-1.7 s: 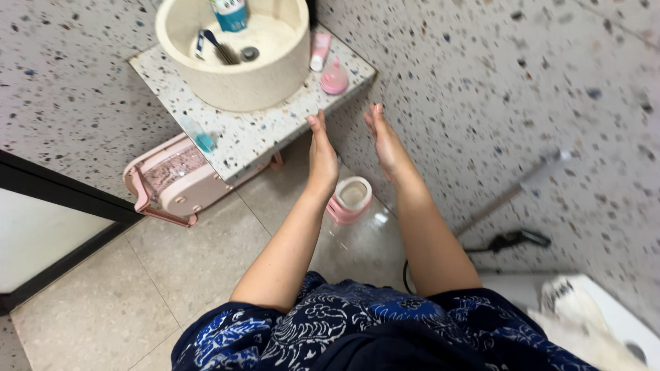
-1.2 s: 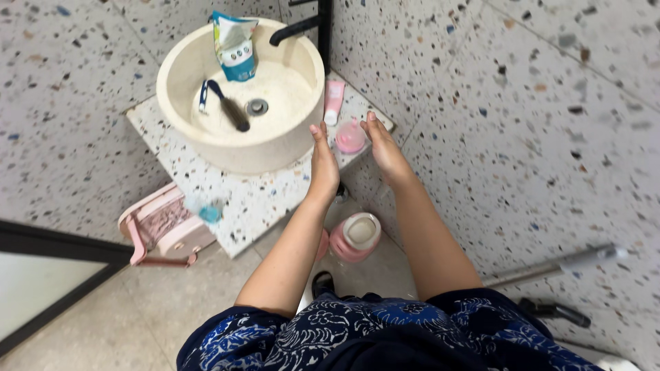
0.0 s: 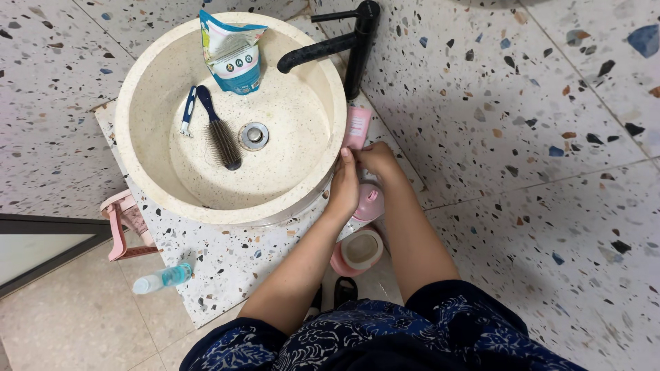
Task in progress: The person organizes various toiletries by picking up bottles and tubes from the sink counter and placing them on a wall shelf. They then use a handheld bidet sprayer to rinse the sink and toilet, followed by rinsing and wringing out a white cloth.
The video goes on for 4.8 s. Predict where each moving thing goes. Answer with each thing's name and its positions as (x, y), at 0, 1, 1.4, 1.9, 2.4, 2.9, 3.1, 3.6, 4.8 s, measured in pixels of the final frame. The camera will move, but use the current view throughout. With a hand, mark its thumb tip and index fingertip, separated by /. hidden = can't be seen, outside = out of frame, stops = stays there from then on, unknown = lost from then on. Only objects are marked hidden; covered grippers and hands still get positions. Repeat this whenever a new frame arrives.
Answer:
pink tube with white cap: (357, 130) (418, 157) (478, 224) outside outside outside outside outside outside
left hand: (343, 151)/(351, 148) (406, 188)/(398, 162) (452, 233)/(452, 219) outside outside outside outside outside outside
right hand: (350, 151)/(357, 159) (421, 184)/(417, 173) (480, 250)/(469, 239) outside outside outside outside outside outside

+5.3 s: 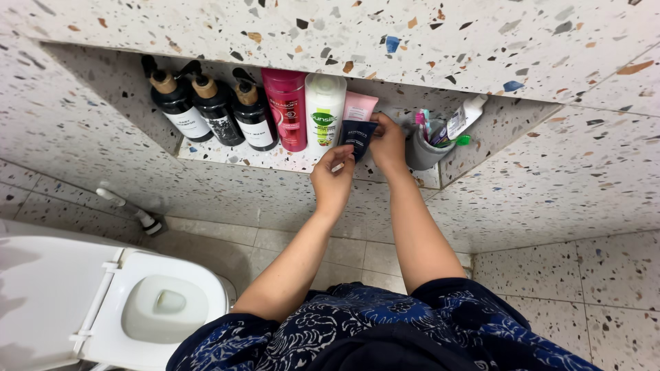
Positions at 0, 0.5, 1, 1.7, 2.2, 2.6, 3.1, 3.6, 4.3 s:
left hand: (349, 157)/(350, 147) (279, 164)/(287, 152) outside outside outside unknown
right hand: (370, 135)/(365, 122) (349, 139)/(348, 133) (77, 274)/(91, 236) outside outside outside unknown

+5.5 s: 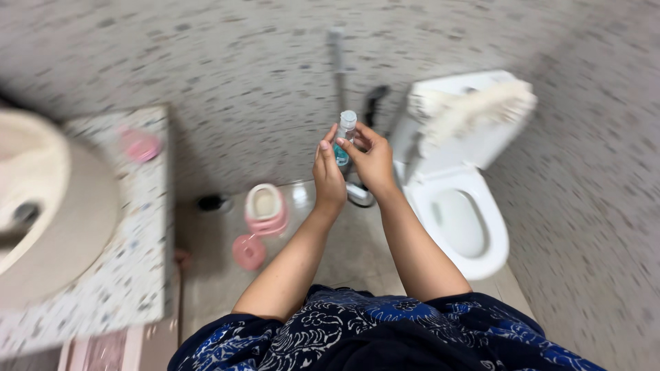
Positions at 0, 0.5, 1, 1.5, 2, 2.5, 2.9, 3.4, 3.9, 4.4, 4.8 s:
small clear bottle of blue liquid: (344, 138) (586, 219) outside outside outside outside outside stops
left hand: (322, 142)/(335, 125) (604, 220)/(612, 209) outside outside outside outside outside outside (656, 262)/(598, 227) (421, 295)/(386, 255) (308, 263)/(291, 231)
right hand: (338, 141)/(347, 122) (601, 225)/(617, 212) outside outside outside outside outside outside outside/(625, 211) (449, 244)/(416, 216) (330, 209)/(312, 189)

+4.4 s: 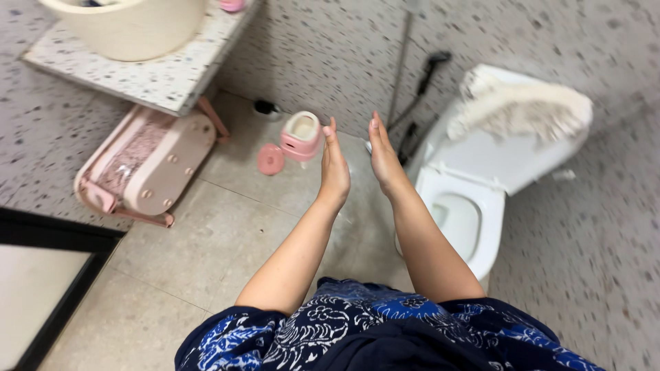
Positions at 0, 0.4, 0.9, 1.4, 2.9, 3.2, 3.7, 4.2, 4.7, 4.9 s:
round pink pump bottle: (232, 4) (232, 4) (232, 4) (232, 4) outside (387, 21) (501, 177) outside outside outside
left hand: (325, 130)/(331, 120) (266, 73)/(276, 70) (232, 6)/(239, 16) outside outside (384, 12)/(386, 15) (504, 169)/(505, 165) (611, 369)/(612, 361) outside outside
right hand: (375, 121)/(375, 112) (309, 59)/(313, 57) (262, 11)/outside outside outside (368, 10)/(393, 2) (478, 164)/(522, 170) (587, 357)/outside outside outside

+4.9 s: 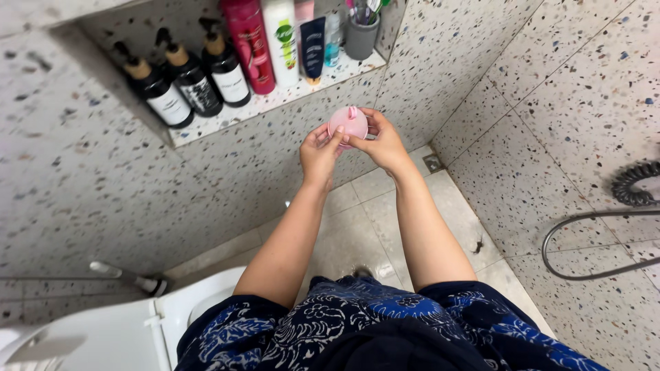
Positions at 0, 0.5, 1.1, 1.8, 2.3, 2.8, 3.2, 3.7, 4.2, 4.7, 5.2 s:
round pink pump bottle: (348, 124) (350, 64) (347, 49) (348, 49) hidden hidden hidden hidden hidden hidden hidden
left hand: (339, 129)/(331, 124) (344, 74)/(333, 73) (351, 57)/(333, 59) (243, 138)/(235, 133) outside outside outside outside outside outside outside
right hand: (346, 140)/(356, 111) (351, 77)/(356, 55) (344, 67)/(350, 51) (292, 82)/(272, 92) outside/(146, 364) outside outside outside outside outside outside

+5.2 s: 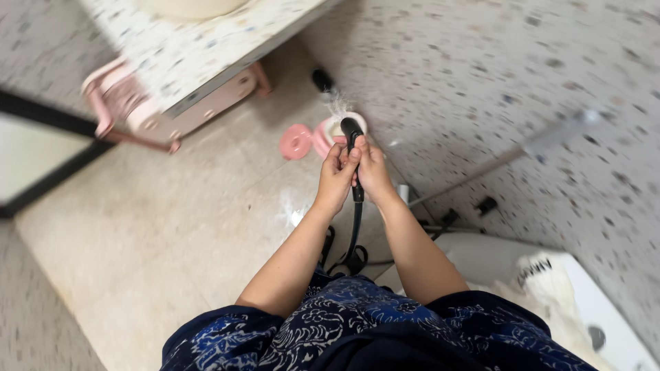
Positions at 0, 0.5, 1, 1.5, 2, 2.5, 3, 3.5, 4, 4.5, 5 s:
black handheld bidet sprayer: (354, 149) (248, 152) (186, 169) (151, 172) (109, 154) (78, 147) (76, 82) outside outside outside outside
left hand: (356, 150)/(357, 145) (239, 150)/(239, 142) (167, 168)/(183, 169) (137, 173)/(158, 177) (98, 157)/(119, 162) (64, 147)/(84, 143) (61, 82)/(87, 85) outside outside outside outside
right hand: (362, 136)/(340, 143) (241, 128)/(234, 151) (172, 156)/(191, 164) (160, 131)/(160, 137) (100, 119)/(117, 126) (101, 118)/(97, 122) (77, 60)/(80, 66) outside outside outside outside

